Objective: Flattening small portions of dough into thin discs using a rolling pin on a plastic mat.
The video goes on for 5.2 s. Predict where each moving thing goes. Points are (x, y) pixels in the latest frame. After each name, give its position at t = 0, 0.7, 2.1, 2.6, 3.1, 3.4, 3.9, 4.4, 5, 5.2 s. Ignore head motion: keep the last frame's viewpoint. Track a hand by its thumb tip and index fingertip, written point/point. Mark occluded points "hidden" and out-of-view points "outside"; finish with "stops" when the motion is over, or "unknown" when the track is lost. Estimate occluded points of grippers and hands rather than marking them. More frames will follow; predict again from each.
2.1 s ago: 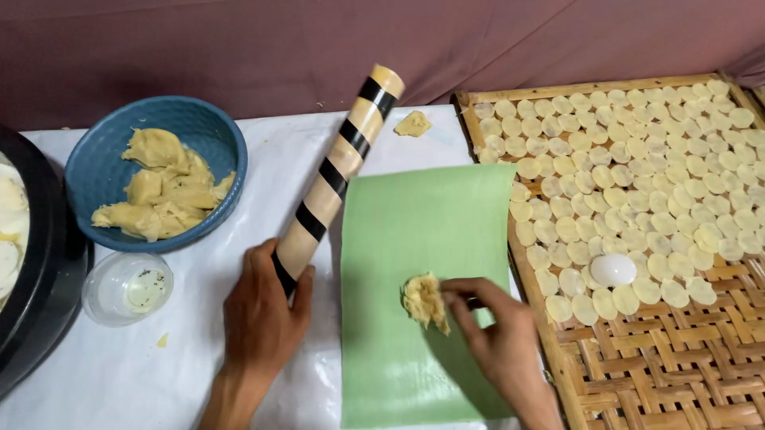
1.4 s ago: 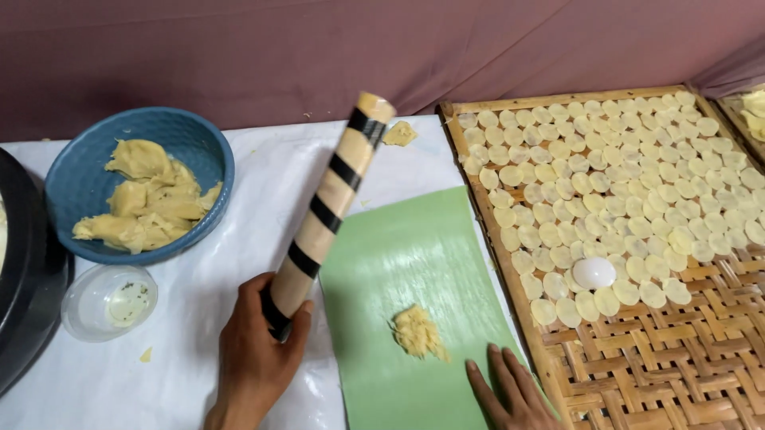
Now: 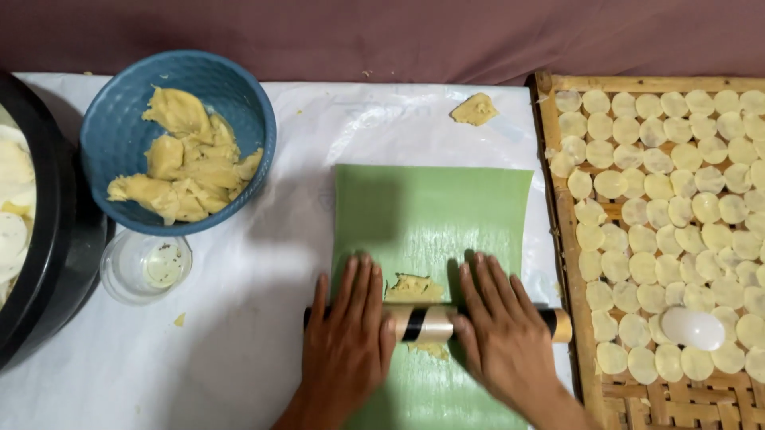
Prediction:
black-striped rolling pin: (436, 324) (436, 318) (440, 323) (447, 338) (445, 285) (441, 292) (442, 314) (446, 278) stops
small portion of yellow dough: (418, 313) (416, 298) (415, 311) (420, 316) (417, 292) (414, 298) (417, 282) (416, 272) (415, 272) (416, 266)
left hand: (392, 318)/(378, 265) (389, 243)/(360, 192) (389, 312)/(378, 262) (400, 335)/(383, 279) (396, 251)/(381, 197) (393, 223)/(360, 170) (394, 290)/(377, 240) (398, 228)/(377, 177) (395, 229)/(374, 177) (397, 233)/(377, 186)
right hand: (456, 317)/(462, 266) (460, 259)/(472, 217) (459, 313)/(474, 265) (464, 335)/(483, 280) (458, 254)/(478, 208) (446, 223)/(490, 185) (450, 361)/(462, 306) (443, 307)/(448, 303) (449, 351)/(429, 321) (482, 297)/(466, 254)

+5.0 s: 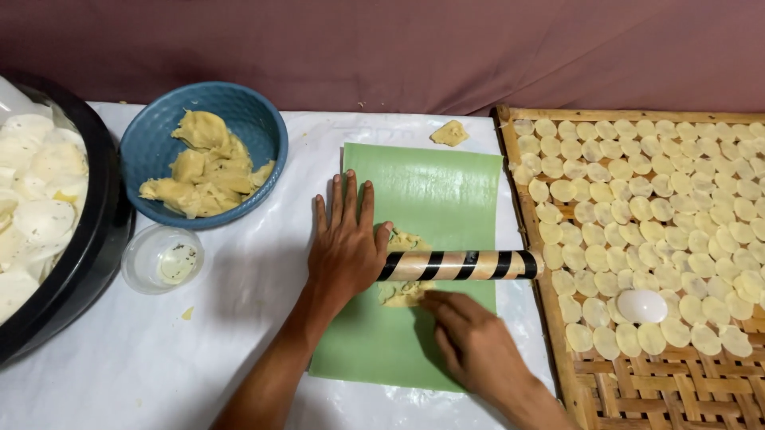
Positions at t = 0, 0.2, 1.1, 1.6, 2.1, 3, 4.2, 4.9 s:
black-striped rolling pin: (430, 266) (428, 265) (428, 285) (431, 290) (429, 279) (428, 277) (439, 275) (436, 269)
left hand: (387, 224)/(368, 182) (389, 228)/(371, 191) (383, 262)/(378, 221) (385, 266)/(380, 220) (392, 242)/(376, 198) (405, 249)/(381, 206) (413, 248)/(378, 201) (412, 232)/(377, 189)
right hand: (439, 327)/(420, 301) (465, 285)/(448, 246) (441, 272)/(461, 227) (437, 269)/(452, 231) (434, 235)/(455, 203) (435, 256)/(457, 212) (439, 258)/(472, 209) (436, 236)/(471, 200)

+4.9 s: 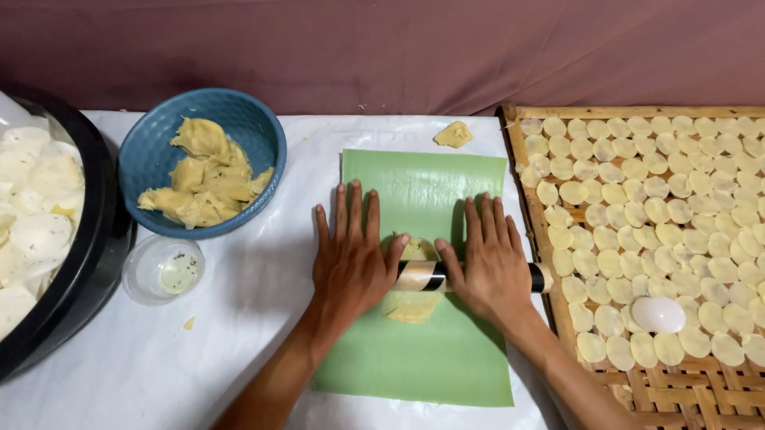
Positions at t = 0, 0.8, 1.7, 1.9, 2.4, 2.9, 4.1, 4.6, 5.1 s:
black-striped rolling pin: (434, 276) (413, 277) (418, 265) (419, 283) (415, 286) (416, 320) (423, 294) (433, 353) (432, 344)
small portion of yellow dough: (412, 281) (421, 293) (413, 286) (414, 282) (414, 273) (419, 292) (417, 275) (434, 324) (434, 324)
left hand: (409, 238)/(373, 194) (384, 230)/(355, 200) (383, 226)/(358, 184) (381, 266)/(358, 221) (384, 219)/(351, 178) (382, 313)/(360, 267) (392, 272)/(373, 234) (415, 411)/(395, 351) (398, 368)/(398, 333)
right hand: (433, 242)/(469, 205) (425, 246)/(444, 251) (436, 228)/(453, 196) (436, 267)/(450, 226) (438, 227)/(467, 196) (448, 328)/(464, 280) (443, 284)/(459, 238) (454, 429)/(472, 370) (485, 420)/(463, 385)

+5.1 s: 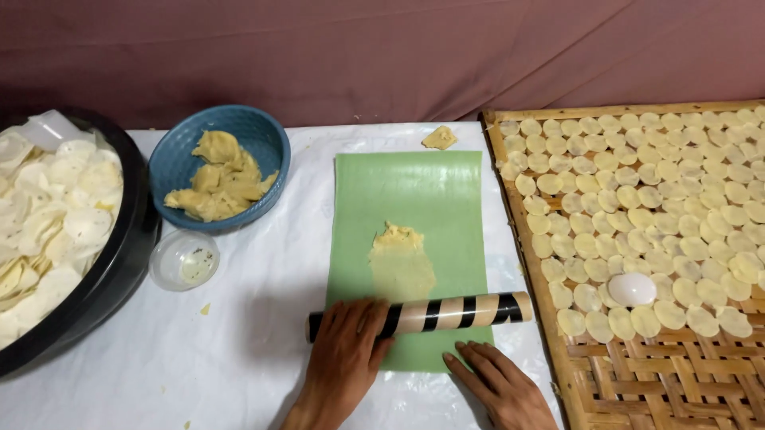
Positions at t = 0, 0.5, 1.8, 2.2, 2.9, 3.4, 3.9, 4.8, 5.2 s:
black-striped rolling pin: (420, 317) (415, 349) (427, 356) (427, 357) (429, 362) (429, 358) (429, 360) (388, 290) (381, 292)
small portion of yellow dough: (400, 266) (400, 266) (390, 293) (389, 293) (389, 296) (385, 292) (383, 299) (380, 287) (375, 286)
green plastic mat: (409, 258) (408, 287) stops
left hand: (388, 340)/(387, 305) (428, 346)/(422, 295) (403, 346)/(401, 331) (406, 346)/(403, 329) (426, 385)/(406, 348) (428, 378)/(408, 343) (428, 383)/(407, 344) (399, 288)/(361, 240) (377, 306)/(369, 272)
right hand: (470, 389)/(449, 356) (455, 340)/(453, 308) (441, 289)/(427, 277) (430, 290)/(426, 288) (443, 290)/(438, 284) (443, 293)/(427, 276) (435, 299)/(426, 291) (423, 257)/(435, 212) (423, 293)/(434, 244)

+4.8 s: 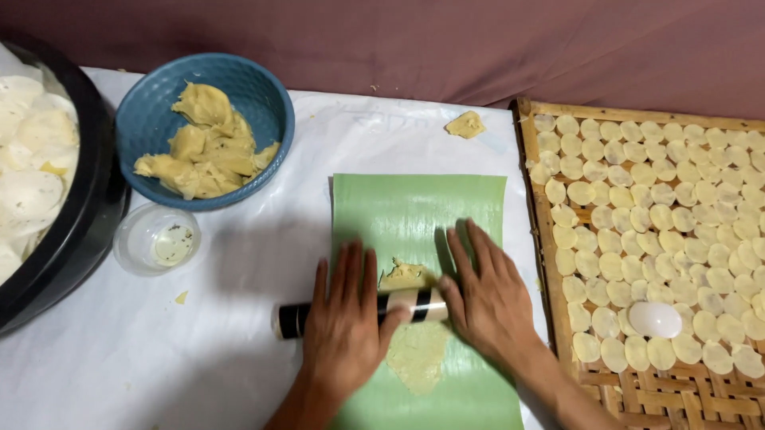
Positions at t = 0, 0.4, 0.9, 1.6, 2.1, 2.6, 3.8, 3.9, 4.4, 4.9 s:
black-striped rolling pin: (398, 309) (389, 310) (395, 284) (399, 261) (405, 268) (405, 247) (402, 306) (401, 334) (409, 309) (407, 269)
small portion of yellow dough: (414, 328) (407, 328) (409, 324) (408, 311) (412, 307) (411, 295) (403, 289) (404, 312) (412, 283) (411, 250)
green plastic mat: (420, 306) (420, 306) (420, 306) (420, 306) (420, 306) (420, 306) (419, 279) (419, 305) (427, 269) (424, 240)
left hand: (410, 308)/(372, 252) (383, 322)/(379, 287) (402, 286)/(378, 244) (396, 233)/(374, 188) (417, 273)/(389, 219) (393, 218)/(374, 171) (374, 281)/(356, 241) (374, 311)/(355, 270) (388, 322)/(364, 274) (383, 238)/(357, 198)
right hand: (441, 278)/(454, 227) (436, 316)/(450, 263) (427, 259)/(427, 223) (429, 220)/(440, 173) (430, 253)/(442, 208) (426, 220)/(457, 178) (420, 287)/(446, 236) (427, 323)/(447, 269) (426, 326)/(442, 271) (437, 235)/(453, 199)

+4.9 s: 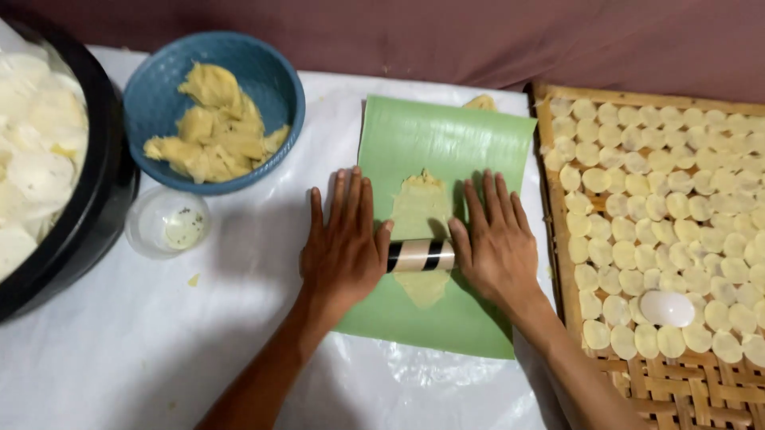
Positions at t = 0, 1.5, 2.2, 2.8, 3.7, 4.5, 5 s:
black-striped rolling pin: (417, 256) (410, 337) (404, 324) (422, 291) (424, 274) (414, 315) (415, 339)
small portion of yellow dough: (421, 236) (424, 310) (423, 327) (425, 331) (427, 310) (423, 322) (423, 322)
green plastic mat: (435, 226) (435, 297) (435, 297) (435, 297) (435, 297) (433, 297) (421, 348)
left hand: (392, 224)/(365, 182) (381, 361)/(381, 320) (372, 330)/(388, 302) (404, 284)/(393, 246) (403, 249)/(383, 199) (394, 336)/(389, 300) (405, 353)/(393, 319)
right hand: (449, 221)/(466, 183) (429, 251)/(424, 245) (465, 333)/(465, 307) (458, 283)/(462, 237) (454, 243)/(465, 196) (424, 194)/(416, 161) (449, 368)/(440, 289)

